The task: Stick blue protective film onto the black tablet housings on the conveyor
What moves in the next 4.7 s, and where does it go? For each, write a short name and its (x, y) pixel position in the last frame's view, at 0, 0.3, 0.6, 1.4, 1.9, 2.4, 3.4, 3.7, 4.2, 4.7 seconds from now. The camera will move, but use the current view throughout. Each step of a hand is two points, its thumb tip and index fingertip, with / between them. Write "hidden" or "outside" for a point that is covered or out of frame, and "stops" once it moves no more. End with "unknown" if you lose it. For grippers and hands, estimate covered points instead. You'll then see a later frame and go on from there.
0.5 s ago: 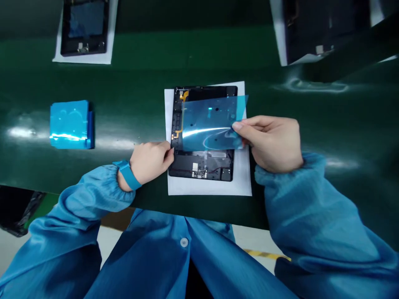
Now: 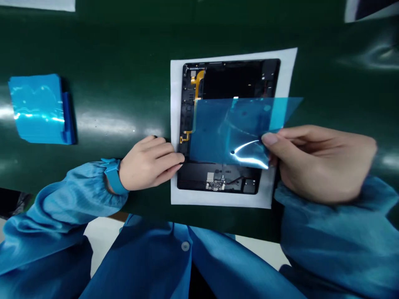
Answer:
blue protective film: (240, 131) (241, 134) (240, 134) (238, 134) (238, 134) (236, 134) (231, 134) (231, 134) (230, 137) (246, 133)
left hand: (180, 164)/(181, 159) (180, 163)/(182, 160) (180, 163)/(182, 160) (180, 163)/(182, 159) (180, 163)/(182, 159) (180, 163)/(182, 158) (179, 163)/(181, 159) (179, 163)/(181, 159) (180, 157)/(187, 146) (217, 137)/(240, 130)
right hand: (256, 140)/(264, 135) (255, 143)/(265, 138) (255, 141)/(266, 141) (253, 143)/(263, 141) (253, 142)/(262, 140) (253, 142)/(262, 138) (254, 143)/(261, 137) (253, 142)/(260, 136) (282, 128)/(285, 129) (294, 116)/(288, 127)

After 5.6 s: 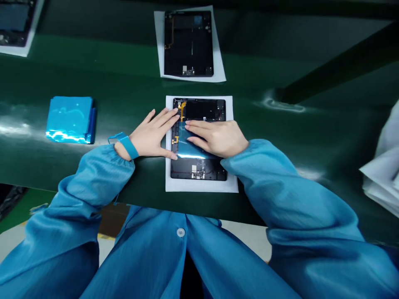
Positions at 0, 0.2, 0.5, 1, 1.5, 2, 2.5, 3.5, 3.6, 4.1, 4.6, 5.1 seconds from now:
black tablet housing on white paper: (199, 140) (199, 140) (199, 140) (199, 140) (199, 140) (199, 140) (195, 138) (227, 42) (228, 37) (202, 45) stops
black tablet housing on white paper: (188, 43) (188, 43) (188, 43) (188, 43) (188, 43) (188, 43) (188, 43) (129, 33) (131, 32) (162, 130) (183, 145) (183, 145)
blue protective film: (192, 143) (192, 143) (192, 143) (192, 143) (192, 143) (192, 143) (196, 139) (226, 46) (223, 42) (202, 46) stops
blue protective film: hidden hidden hidden hidden hidden hidden hidden hidden hidden hidden (75, 117) (135, 136)
left hand: (178, 161)/(181, 116) (178, 163)/(180, 116) (177, 163)/(182, 116) (177, 162)/(180, 115) (176, 160)/(177, 114) (189, 101)/(187, 90) (194, 88)/(190, 90) (115, 48)/(105, 44) (109, 41)/(101, 42) (131, 146)/(127, 141) (91, 123)/(81, 125) (122, 146)/(121, 148)
right hand: (188, 142)/(185, 128) (186, 147)/(184, 129) (184, 166)/(184, 144) (196, 176)/(192, 156) (210, 165)/(209, 147) (206, 138)/(209, 123) (223, 153)/(227, 136) (250, 30)/(255, 30) (223, 48)/(225, 51) (186, 126)/(179, 133) (224, 140)/(227, 136) (171, 162)/(172, 147)

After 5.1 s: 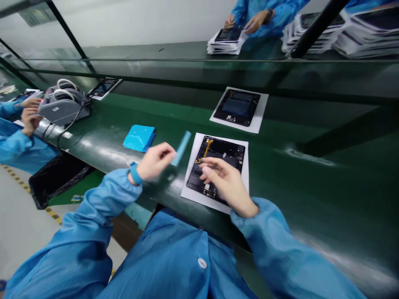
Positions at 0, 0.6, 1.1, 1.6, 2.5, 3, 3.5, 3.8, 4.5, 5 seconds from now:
blue protective film: (181, 149) (180, 163) (181, 165) (126, 125) (188, 169) (197, 182) (238, 162) (236, 162) (232, 174) (233, 174)
pale blue film backing sheet: hidden hidden (187, 173) (133, 226) hidden hidden hidden hidden hidden hidden
left hand: (172, 153)/(169, 155) (190, 171)/(189, 175) (177, 168)/(175, 169) (123, 127)/(124, 133) (184, 187)/(176, 190) (193, 176)/(192, 170) (195, 157)/(186, 156) (191, 168)/(186, 171) (197, 176)/(196, 177) (197, 177)/(196, 177)
right hand: (205, 168)/(204, 163) (188, 167)/(190, 163) unknown

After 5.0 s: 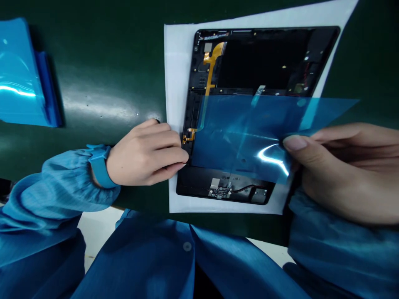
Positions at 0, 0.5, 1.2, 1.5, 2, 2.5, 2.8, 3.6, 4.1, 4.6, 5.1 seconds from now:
blue protective film: (259, 135) (258, 134) (258, 136) (256, 136) (250, 136) (247, 136) (247, 135) (295, 174) (292, 173) hidden hidden
left hand: (183, 162)/(182, 160) (183, 162)/(181, 161) (183, 162)/(181, 161) (183, 161)/(182, 161) (183, 162)/(181, 160) (183, 162)/(182, 160) (182, 162)/(182, 160) (203, 140)/(213, 133) (224, 136)/(267, 122) (192, 170)/(208, 72) (194, 172)/(211, 73)
right hand: (278, 138)/(290, 140) (276, 137)/(290, 140) (278, 139)/(289, 139) (272, 140)/(285, 138) (270, 141)/(284, 135) (271, 139)/(283, 136) (267, 142)/(282, 133) (343, 112)/(318, 111) (333, 110)/(306, 113) (213, 137)/(212, 99) (220, 153)/(232, 108)

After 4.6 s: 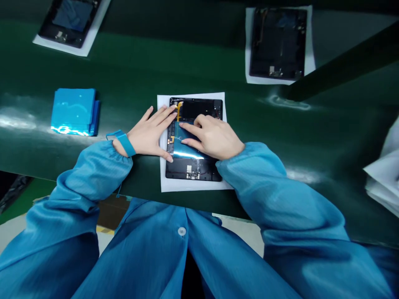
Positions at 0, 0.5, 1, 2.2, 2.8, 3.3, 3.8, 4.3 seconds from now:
black tablet housing on white paper: (194, 140) (194, 140) (194, 140) (196, 142) (181, 120) outside (113, 14) (113, 14)
black tablet housing on white paper: (278, 43) (278, 43) (278, 43) (278, 43) (278, 43) (278, 43) (213, 20) hidden
blue protective film: (187, 143) (187, 143) (187, 143) (201, 142) (181, 120) outside (114, 17) (114, 17)
left hand: (175, 161)/(178, 113) (176, 162)/(179, 113) (176, 161)/(179, 113) (183, 98)/(182, 96) (153, 67)/(153, 71) (90, 103)/(80, 97) (96, 120)/(86, 123) (83, 114)/(81, 123)
right hand: (183, 141)/(182, 124) (188, 149)/(192, 128) (185, 173)/(185, 152) (219, 151)/(220, 139) (212, 142)/(209, 146) (158, 36)/(164, 39) (225, 53)/(235, 46) unknown

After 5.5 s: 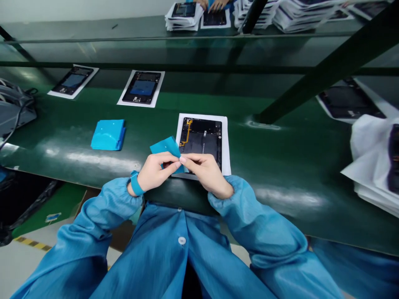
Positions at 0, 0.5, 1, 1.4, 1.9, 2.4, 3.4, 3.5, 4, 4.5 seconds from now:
blue protective film: (166, 151) (134, 116) (139, 128) (169, 165) (180, 170) (207, 138) (202, 148) (201, 149) (204, 150) (204, 150)
left hand: (181, 164)/(182, 166) (120, 126)/(118, 131) (124, 136)/(118, 140) (165, 181)/(164, 187) (168, 170)/(173, 169) (176, 160)/(167, 163) (171, 158)/(167, 162) stops
right hand: (179, 159)/(175, 160) (194, 169)/(189, 171) unknown

